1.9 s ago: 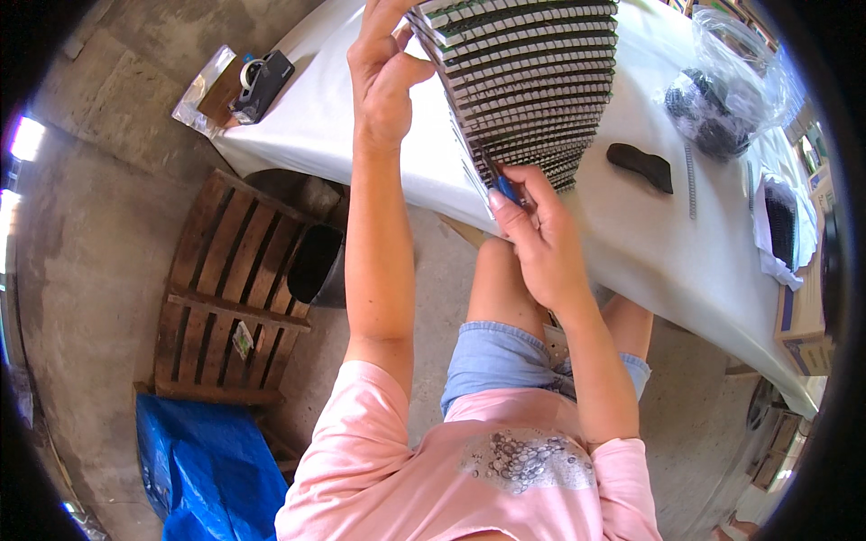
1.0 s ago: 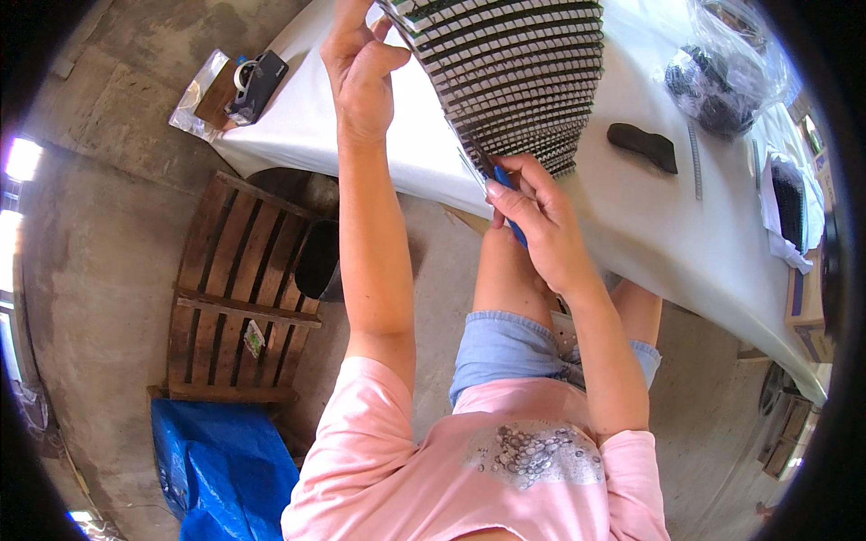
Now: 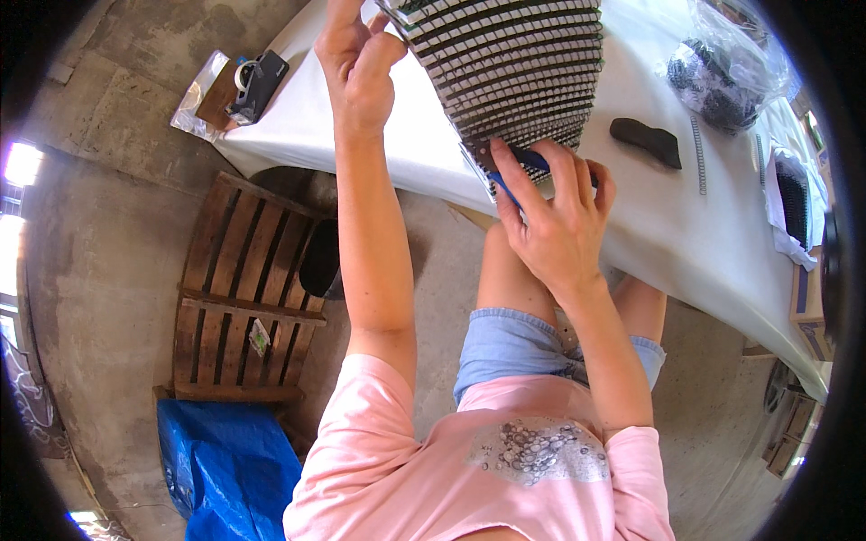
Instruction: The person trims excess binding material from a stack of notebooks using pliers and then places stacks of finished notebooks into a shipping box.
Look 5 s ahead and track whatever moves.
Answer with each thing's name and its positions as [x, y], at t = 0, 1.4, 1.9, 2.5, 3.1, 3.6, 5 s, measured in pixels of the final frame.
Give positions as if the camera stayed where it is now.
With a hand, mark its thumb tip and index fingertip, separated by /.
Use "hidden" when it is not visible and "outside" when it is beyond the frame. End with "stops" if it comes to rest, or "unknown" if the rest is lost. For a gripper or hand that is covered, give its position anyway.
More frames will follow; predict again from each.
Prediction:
stack of green spiral notebooks: [511, 70] [511, 75] [511, 76] [512, 81] [511, 67] [519, 53] [514, 57]
blue-handled pliers: [503, 170] [502, 186] [508, 192] [511, 186] [505, 189] [552, 201] [513, 200]
left hand: [397, 29]/outside [393, 31]/outside [399, 27]/outside [399, 24]/outside [389, 44]/outside [435, 40]/outside [453, 28]/outside
right hand: [508, 192]/[495, 149] [500, 202]/[499, 161] [501, 202]/[510, 163] [511, 200]/[505, 162] [496, 203]/[497, 182] [545, 225]/[549, 187] [508, 217]/[513, 176]

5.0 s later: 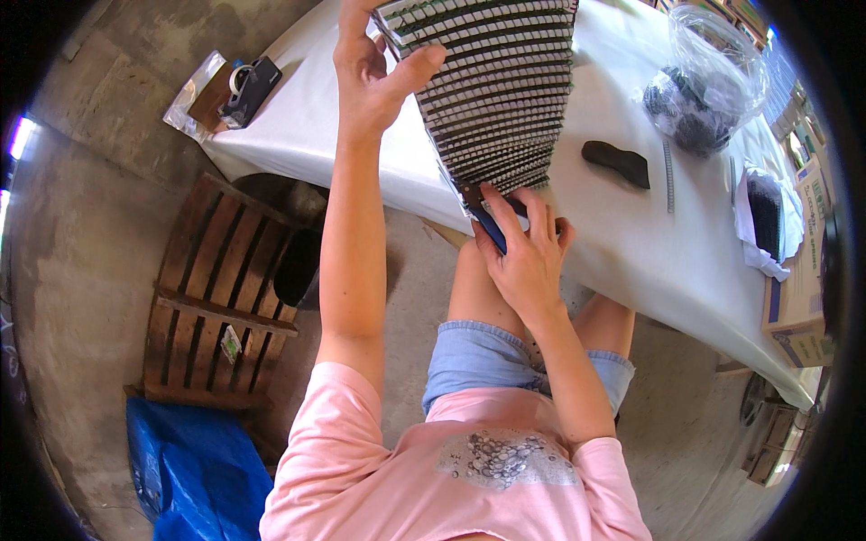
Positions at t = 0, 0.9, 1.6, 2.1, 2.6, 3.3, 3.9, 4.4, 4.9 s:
stack of green spiral notebooks: [494, 81] [496, 81] [493, 75] [493, 77] [490, 86] [489, 94] [490, 95] [484, 104] [479, 105]
blue-handled pliers: [486, 214] [483, 213] [504, 216] [570, 201] [512, 234] [481, 219] [484, 224] [483, 230] [493, 233]
left hand: [442, 52]/outside [440, 56]/outside [425, 54]/[397, 4] [409, 48]/[388, 2] [408, 39]/outside [386, 26]/outside [368, 22]/outside [379, 21]/outside [370, 22]/outside
right hand: [480, 230]/[487, 191] [471, 227]/[481, 190] [494, 225]/[510, 192] [559, 217]/[579, 190] [508, 258]/[510, 224] [476, 242]/[478, 205] [475, 246]/[486, 208] [471, 242]/[475, 211] [483, 251]/[494, 215]

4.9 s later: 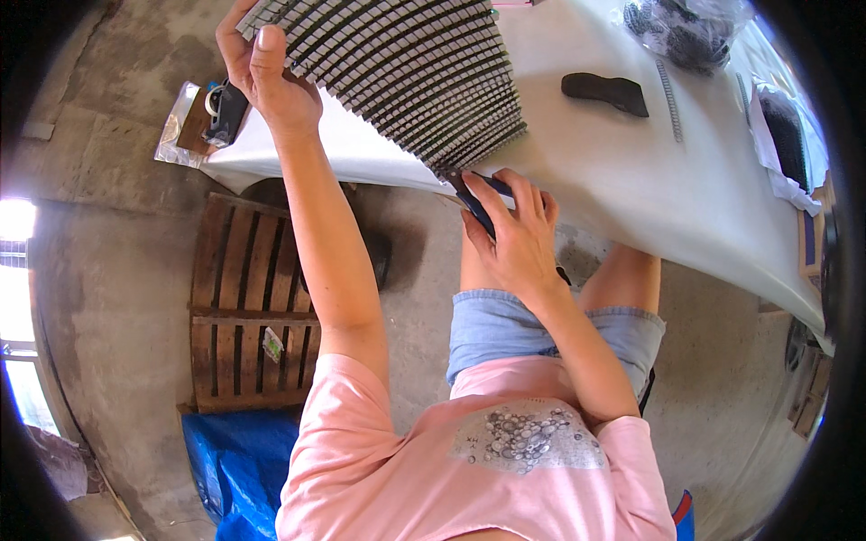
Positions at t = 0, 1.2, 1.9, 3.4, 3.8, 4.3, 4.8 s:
left hand: [252, 35]/[247, 0] [243, 34]/outside [238, 33]/outside [232, 39]/[236, 1] [230, 40]/[238, 2] [240, 35]/outside [241, 35]/outside
right hand: [469, 218]/[469, 179] [469, 215]/[464, 179] [454, 214]/[456, 186] [460, 210]/[455, 194] [471, 221]/[468, 187] [469, 205]/[464, 191] [477, 226]/[475, 194]

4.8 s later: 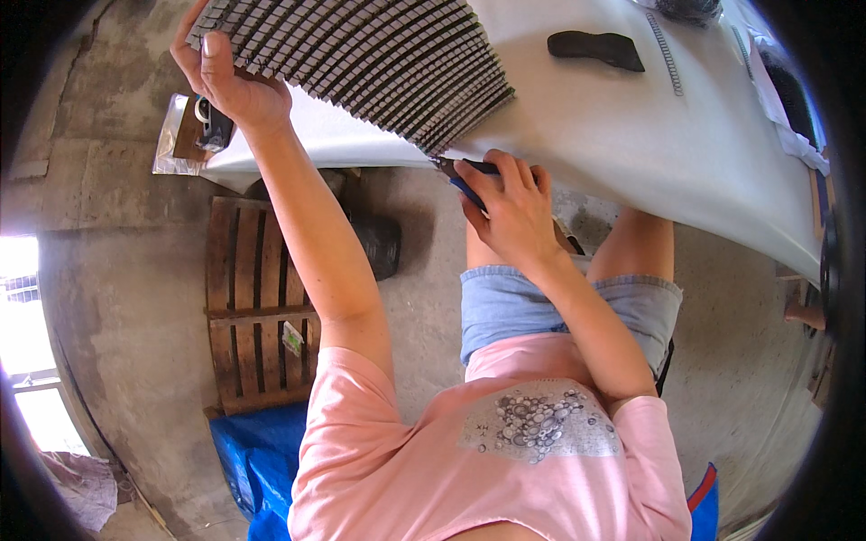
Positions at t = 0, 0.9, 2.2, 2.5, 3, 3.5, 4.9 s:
stack of green spiral notebooks: [377, 51] [367, 61] [385, 29] [403, 31] [411, 29] [439, 90] [454, 132]
blue-handled pliers: [463, 176] [456, 179] [698, 117] [697, 116] [698, 122] [712, 130] [712, 130]
left hand: [187, 54]/[192, 15] [184, 59]/[187, 21] [333, 125]/[301, 75] [424, 159]/[390, 96] [420, 153]/[399, 104] [416, 170]/[410, 125] [431, 173]/[439, 143]
right hand: [470, 203]/[463, 169] [465, 206]/[461, 177] [692, 129]/[701, 115] [694, 130]/[704, 116] [696, 138]/[706, 121] [639, 116]/[641, 96] [538, 147]/[538, 149]

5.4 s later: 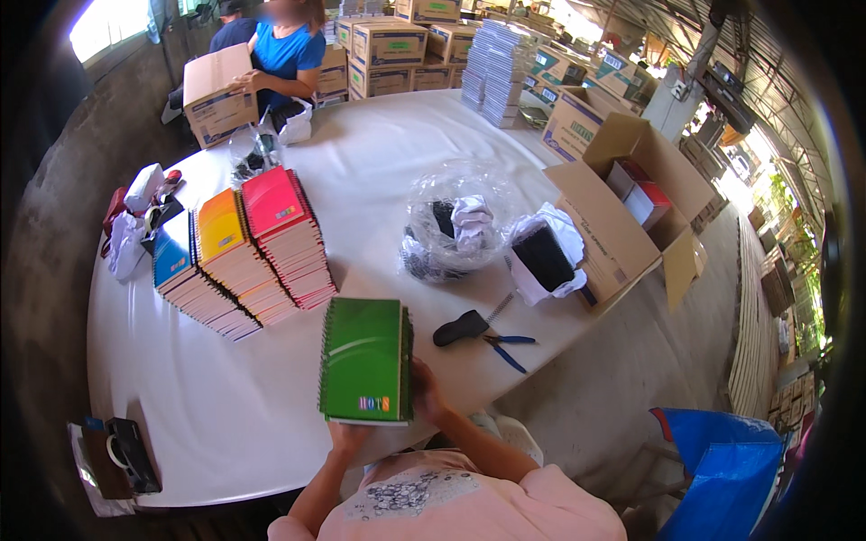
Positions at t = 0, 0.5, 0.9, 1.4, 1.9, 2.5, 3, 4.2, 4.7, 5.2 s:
stack of green spiral notebooks: [368, 365] [375, 280] [381, 243] [361, 210] [360, 214] [344, 213] stops
single black spiral coil: [501, 306] [501, 306] [501, 306] [501, 306] [501, 306] [501, 306] [501, 306] [472, 288] [480, 267] [487, 249]
left hand: [375, 421]/[360, 401] [386, 355]/[356, 338] [387, 320]/[351, 292] [378, 293]/[347, 279] [395, 348]/[364, 313] [375, 382]/[377, 370] [377, 381]/[381, 371] [474, 303]/[464, 279] [493, 255]/[489, 241] [487, 265]/[490, 255]
right hand: [415, 361]/[398, 351] [410, 308]/[393, 299] [411, 271]/[394, 272] [404, 237]/[385, 237] [389, 250]/[379, 248] [386, 281]/[394, 272] [445, 384]/[450, 366] [562, 286]/[568, 276] [548, 267]/[560, 254] [574, 269]/[577, 267]

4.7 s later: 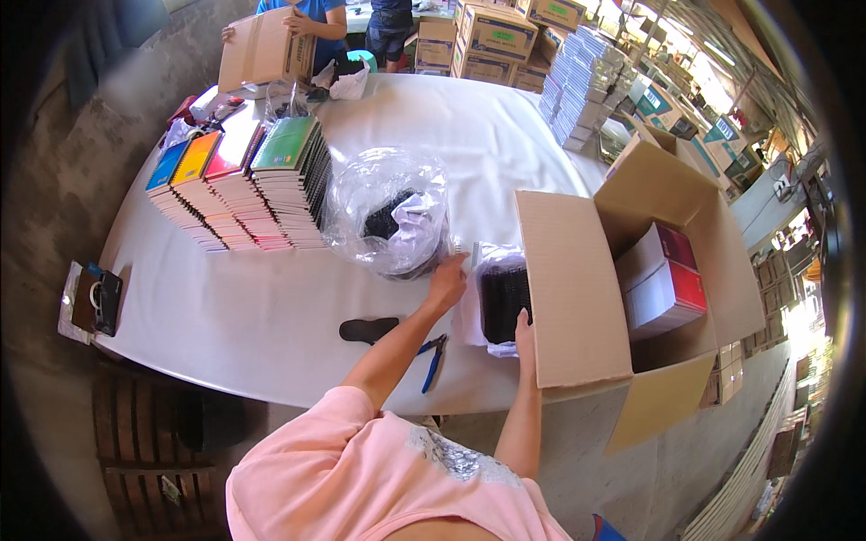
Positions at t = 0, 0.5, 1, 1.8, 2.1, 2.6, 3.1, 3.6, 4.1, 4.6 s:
single black spiral coil: [443, 280] [466, 265] [446, 307] hidden hidden hidden hidden hidden hidden hidden
bundle of black coils in white wrapping: [503, 303] [498, 309] [508, 334] [491, 329] [496, 308] [485, 316] [506, 356] [506, 356] [506, 356] hidden
left hand: [464, 274]/[468, 257] [461, 283]/[470, 273] [451, 305]/[453, 286] [471, 324]/[459, 309] [503, 325]/[476, 290] [464, 306]/[443, 291] [603, 273]/[624, 255] [649, 263]/[636, 257] [641, 254]/[628, 235] [629, 246]/[559, 257]
right hand: [519, 314]/[544, 306] [542, 330]/[550, 331] [540, 341]/[537, 343] [529, 327]/[537, 322] [520, 310]/[526, 300] [477, 407]/[487, 386] [591, 471]/[610, 462] [596, 503]/[615, 497] [639, 412]/[682, 386] [649, 395]/[684, 367]

